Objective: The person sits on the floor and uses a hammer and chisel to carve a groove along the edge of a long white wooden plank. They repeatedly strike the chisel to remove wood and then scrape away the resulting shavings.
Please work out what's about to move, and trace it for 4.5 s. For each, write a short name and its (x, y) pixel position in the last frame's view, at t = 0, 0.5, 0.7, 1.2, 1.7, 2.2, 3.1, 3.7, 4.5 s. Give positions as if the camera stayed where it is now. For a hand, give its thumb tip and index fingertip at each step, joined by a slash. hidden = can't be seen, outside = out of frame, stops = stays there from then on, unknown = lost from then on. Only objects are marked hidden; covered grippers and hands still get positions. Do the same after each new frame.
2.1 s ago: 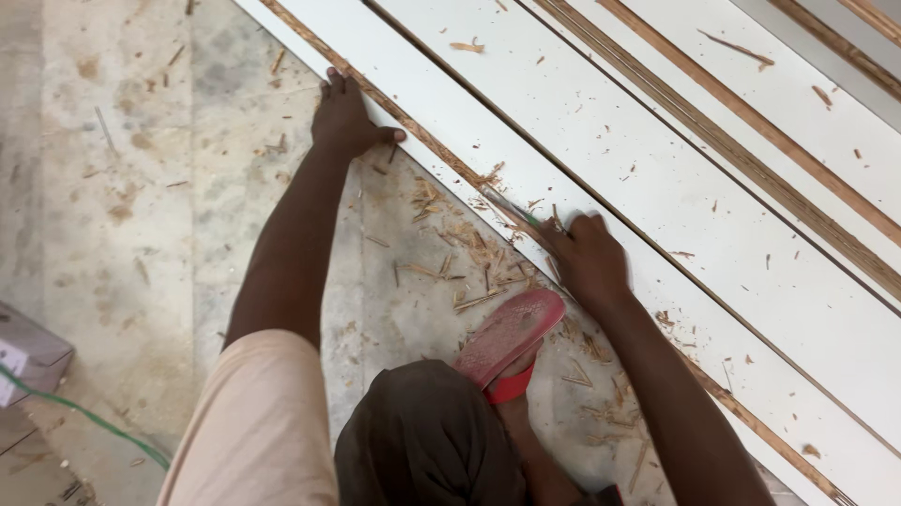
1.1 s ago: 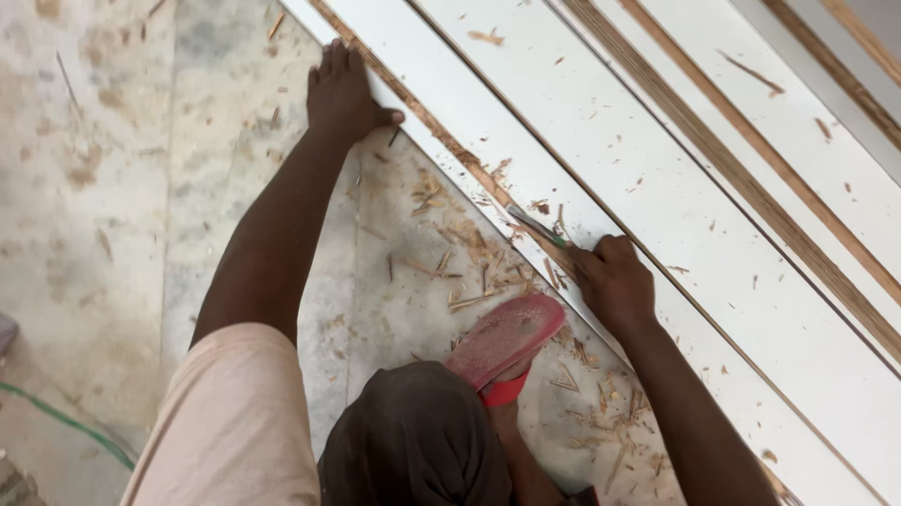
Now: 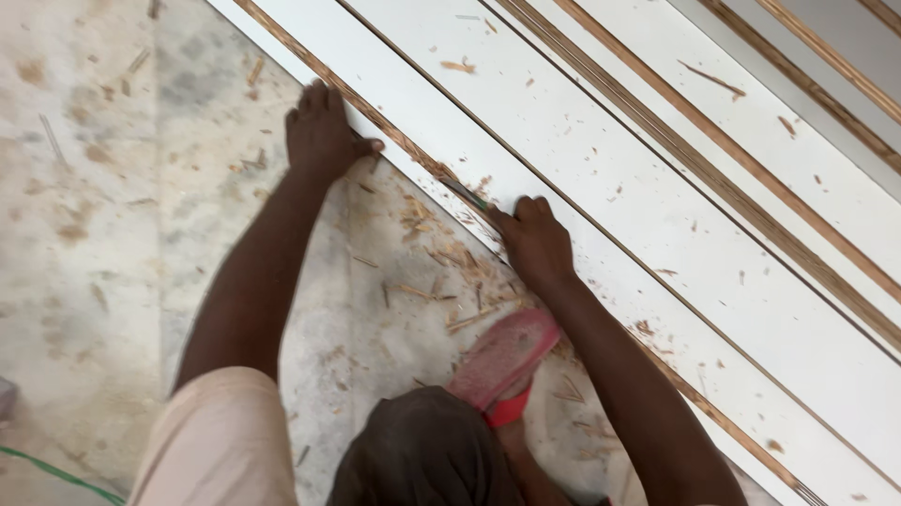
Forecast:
green-handled chisel: (479, 202) (474, 196) (479, 195) (468, 188) (496, 220) (510, 229) (483, 193) (526, 234) (491, 213)
left hand: (381, 147)/(329, 86) (395, 157)/(341, 95) (398, 159)/(344, 99) (406, 162)/(353, 105) (402, 159)/(352, 106) (398, 155)/(350, 103) (401, 154)/(357, 105) (398, 156)/(355, 107) (396, 162)/(352, 105)
right hand: (511, 235)/(495, 217) (503, 228)/(490, 210) (509, 224)/(492, 204) (502, 224)/(487, 202) (518, 245)/(508, 224) (530, 255)/(517, 233) (507, 227)/(497, 208) (554, 277)/(551, 236) (519, 255)/(508, 225)

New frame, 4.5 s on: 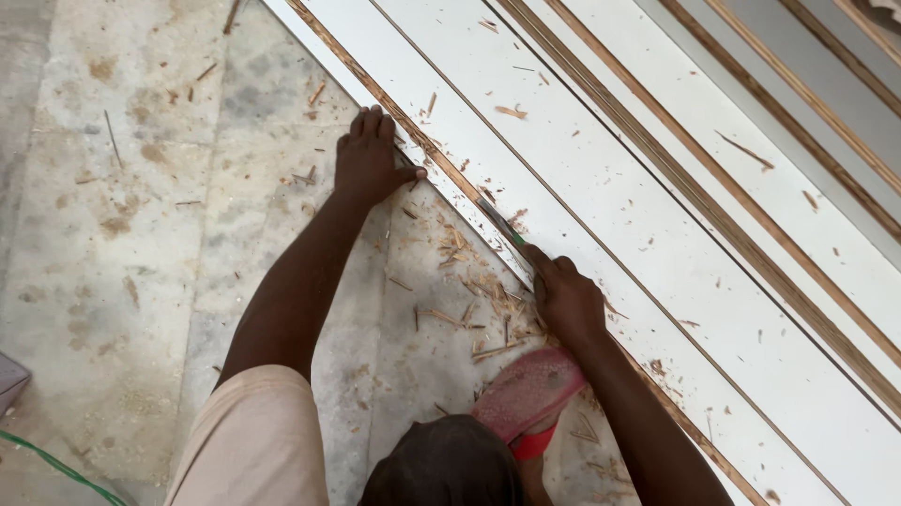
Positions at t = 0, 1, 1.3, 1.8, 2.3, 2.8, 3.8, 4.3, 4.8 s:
green-handled chisel: (514, 236) (507, 220) (517, 236) (507, 224) (466, 179) (504, 223) (521, 238) (532, 254) (528, 252)
left hand: (425, 179)/(388, 122) (418, 171)/(384, 124) (420, 173)/(386, 127) (415, 170)/(387, 130) (417, 170)/(385, 122) (414, 168)/(382, 123) (412, 165)/(374, 120) (414, 167)/(374, 118) (401, 166)/(368, 119)
right hand: (538, 279)/(530, 249) (535, 263)/(523, 230) (545, 274)/(531, 240) (539, 270)/(527, 237) (496, 222)/(482, 195) (526, 262)/(516, 232) (535, 260)/(524, 234) (550, 283)/(537, 252) (557, 288)/(536, 259)

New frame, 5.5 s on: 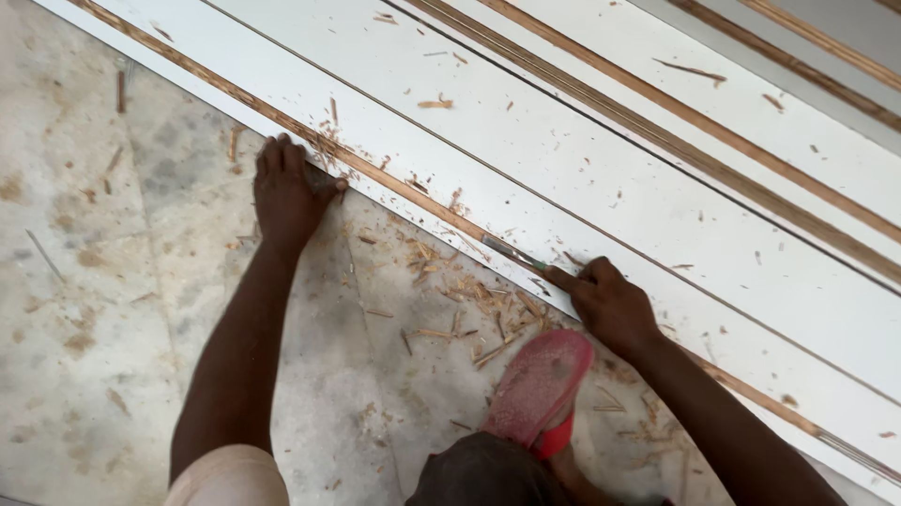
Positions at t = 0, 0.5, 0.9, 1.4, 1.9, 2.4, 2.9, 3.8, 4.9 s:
green-handled chisel: (532, 263) (463, 227) (467, 229) (478, 233) (640, 326) outside outside (712, 402) (538, 284)
left hand: (347, 184)/(303, 151) (348, 188)/(307, 153) (342, 182)/(300, 150) (347, 187)/(307, 154) (379, 200)/(361, 170) (467, 293)/(479, 285) (537, 347)/(555, 331) (565, 260)/(569, 246) (323, 138)/(277, 130)
right hand: (577, 303)/(553, 275) (506, 257)/(508, 251) (513, 259)/(486, 235) (513, 260)/(495, 238) (683, 369)/(657, 333) outside outside (734, 447)/(741, 432) (577, 323)/(554, 292)

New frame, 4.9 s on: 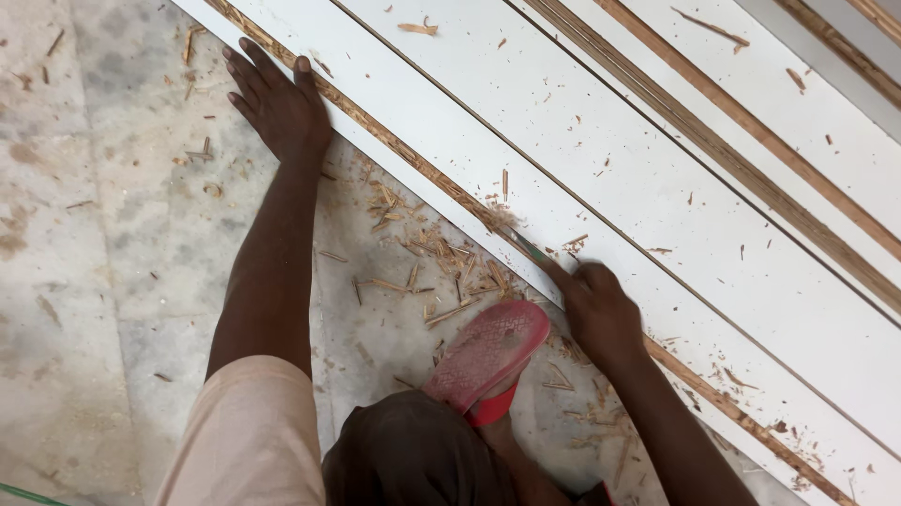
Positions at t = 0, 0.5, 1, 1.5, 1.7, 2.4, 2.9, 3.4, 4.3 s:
green-handled chisel: (539, 257) (531, 245) (533, 242) (514, 235) (483, 203) (548, 254) (520, 227) (512, 220) (492, 211)
left hand: (301, 58)/(243, 39) (312, 69)/(256, 38) (313, 107)/(254, 38) (326, 125)/(260, 53) (330, 125)/(268, 57) (331, 113)/(267, 60) (329, 109)/(273, 63) (301, 82)/(269, 56) (280, 51)/(253, 17)
right hand: (577, 303)/(556, 268) (570, 285)/(546, 251) (588, 291)/(564, 262) (554, 273)/(526, 242) (528, 249)/(503, 219) (579, 287)/(555, 254) (553, 263)/(526, 229) (555, 265)/(533, 229) (537, 258)/(511, 227)

